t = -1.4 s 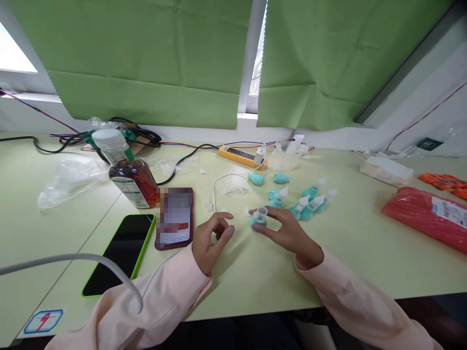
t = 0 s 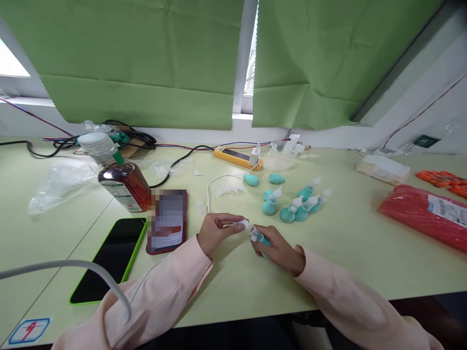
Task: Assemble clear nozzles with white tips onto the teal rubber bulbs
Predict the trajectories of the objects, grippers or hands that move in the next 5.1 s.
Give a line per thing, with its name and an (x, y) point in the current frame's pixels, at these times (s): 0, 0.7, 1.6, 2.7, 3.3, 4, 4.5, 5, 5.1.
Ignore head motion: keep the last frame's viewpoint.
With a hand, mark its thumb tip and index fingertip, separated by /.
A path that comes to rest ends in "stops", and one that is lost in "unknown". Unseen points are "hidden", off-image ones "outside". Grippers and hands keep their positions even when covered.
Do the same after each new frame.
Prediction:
teal rubber bulb: (262, 240) (255, 248) (247, 216) (243, 213) stops
teal rubber bulb: (277, 179) (277, 179) (277, 179) (277, 179) (270, 181) (243, 244) (237, 240) (240, 240) (243, 241)
clear plastic nozzle: (253, 233) (247, 243) (251, 211) (246, 205) stops
white cone tip: (245, 225) (242, 239) (255, 206) (248, 199) stops
left hand: (244, 226)/(243, 216) (248, 243)/(243, 241) (232, 225)/(236, 216) (224, 221)/(228, 213) (232, 220)/(239, 208) (215, 220)/(219, 215) (215, 200)/(221, 189) (220, 195)/(222, 187) (218, 191)/(220, 185)
right hand: (254, 243)/(258, 249) (252, 248)/(255, 250) (246, 215)/(244, 209) unknown

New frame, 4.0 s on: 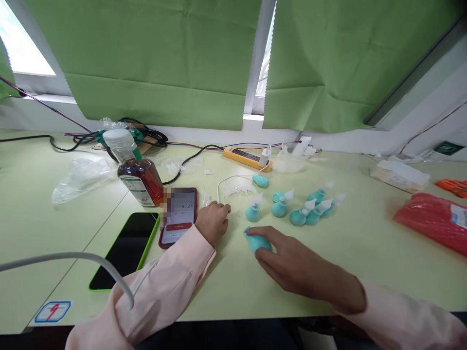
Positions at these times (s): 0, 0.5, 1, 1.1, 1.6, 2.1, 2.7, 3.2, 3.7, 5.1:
teal rubber bulb: (258, 242) (250, 239) (253, 239) (256, 240) (261, 235) (274, 227) (271, 224) stops
clear plastic nozzle: hidden hidden hidden hidden hidden (236, 228) (244, 240) (260, 236) (260, 232) (261, 238)
left hand: (225, 218)/(228, 214) (225, 198)/(231, 187) (230, 194)/(232, 186) (229, 189)/(230, 183) (238, 209)/(238, 209) (249, 222)/(249, 223) (250, 225)/(247, 229) (252, 225)/(252, 227) (255, 231)/(257, 227) (253, 241)/(266, 235)
right hand: (269, 260)/(259, 264) (251, 251)/(245, 241) (255, 248)/(248, 238) (256, 248)/(250, 237) (257, 241)/(253, 230) (271, 233)/(278, 236) (247, 249)/(246, 239) (261, 247)/(258, 235) (261, 242)/(261, 231) (265, 245)/(261, 232)

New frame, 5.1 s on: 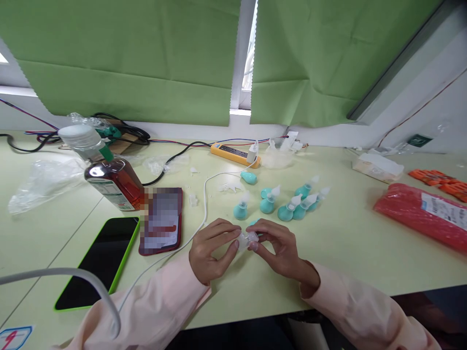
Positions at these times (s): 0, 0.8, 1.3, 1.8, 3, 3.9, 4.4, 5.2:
teal rubber bulb: (254, 224) (258, 227) (258, 230) (262, 237) (261, 244) (265, 234) (270, 245) (264, 243)
clear plastic nozzle: (247, 239) (236, 226) (240, 227) (240, 234) (246, 242) (245, 233) (246, 241) (244, 241)
white cone tip: (209, 228) (209, 228) (209, 228) (209, 228) (209, 228) (226, 230) (231, 239) (231, 240)
left hand: (238, 244)/(251, 237) (237, 232)/(234, 222) (241, 235)/(241, 219) (239, 238)/(245, 228) (240, 246)/(255, 238) (225, 235)/(230, 228) (241, 254)/(238, 237) (241, 253)/(238, 240)
right hand: (251, 247)/(246, 233) (254, 235)/(256, 215) (258, 240)/(249, 223) (267, 247)/(255, 235) (269, 260)/(252, 245) (257, 244)/(254, 231) (258, 254)/(251, 237) (250, 251)/(249, 240)

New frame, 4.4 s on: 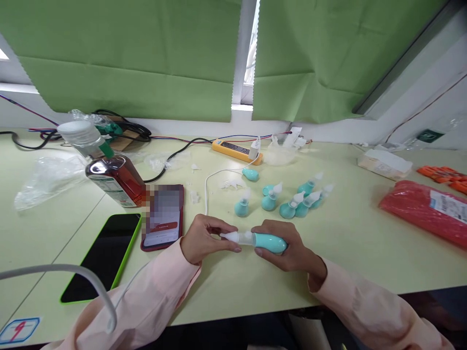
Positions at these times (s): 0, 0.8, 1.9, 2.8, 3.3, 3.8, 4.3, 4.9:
teal rubber bulb: (242, 208) (242, 208) (242, 208) (242, 208) (242, 208) (242, 208) (242, 208) (256, 195)
teal rubber bulb: (271, 243) (265, 240) (258, 245) (258, 257) (297, 224) (269, 217) (275, 218) (275, 218)
clear plastic nozzle: (247, 238) (245, 238) (245, 236) (246, 244) (310, 214) (279, 210) hidden hidden
white cone tip: (231, 236) (232, 237) (237, 228) (237, 234) (321, 207) (288, 207) hidden hidden
left hand: (241, 251)/(239, 234) (241, 250)/(238, 237) (234, 227)/(235, 230) (241, 236)/(250, 243) (235, 230)/(244, 222) (232, 237)/(240, 221) (233, 236)/(240, 226) (232, 235)/(239, 227)
right hand: (258, 251)/(252, 234) (251, 248)/(249, 237) (247, 247)/(247, 246) (250, 252)/(243, 253) (304, 222)/(298, 214) (279, 215)/(278, 204) (252, 198)/(256, 173) (255, 182)/(262, 183)

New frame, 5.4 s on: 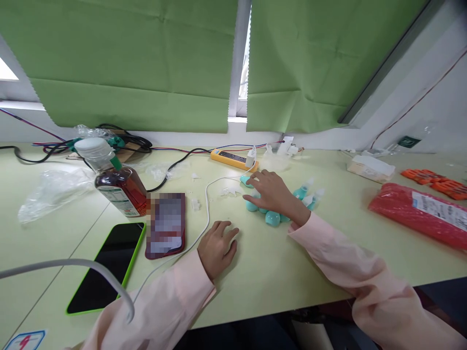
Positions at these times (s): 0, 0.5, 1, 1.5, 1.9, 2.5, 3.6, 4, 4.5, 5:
clear plastic nozzle: hidden hidden hidden hidden hidden hidden (224, 230) (230, 235) stops
left hand: (234, 240)/(240, 232) (235, 244)/(241, 235) (228, 213)/(234, 197) (237, 198)/(237, 186) (232, 204)/(233, 199) (234, 222)/(233, 220) (225, 237)/(229, 229) (233, 241)/(231, 230) (237, 242)/(236, 235) (237, 243)/(233, 234)
right hand: (247, 194)/(250, 185) (249, 178)/(245, 177) (246, 190)/(240, 184) (244, 188)/(238, 182) (240, 181)/(234, 175) (234, 189)/(226, 181) (216, 206)/(215, 208) (240, 236)/(238, 231) (240, 230)/(236, 239) (239, 231)/(234, 238)

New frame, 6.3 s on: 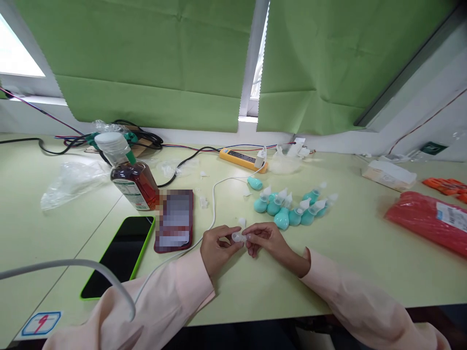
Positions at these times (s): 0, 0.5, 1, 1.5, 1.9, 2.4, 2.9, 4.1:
teal rubber bulb: (255, 182) (255, 182) (255, 182) (255, 182) (255, 182) (255, 182) (255, 182) (261, 172)
clear plastic nozzle: (239, 237) (240, 237) (241, 236) (242, 237) (242, 239) (230, 230) stops
left hand: (243, 242)/(243, 230) (244, 243)/(245, 231) (246, 241)/(243, 229) (246, 242)/(246, 233) (246, 245)/(246, 234) (238, 228)/(236, 226) (238, 230)/(234, 223) (238, 233)/(235, 224)
right hand: (247, 236)/(243, 236) (245, 238)/(239, 242) (250, 227)/(246, 246) (249, 235)/(244, 246) (248, 234)/(245, 249) (245, 231)/(240, 227) (275, 223)/(270, 211) (262, 179)/(257, 179)

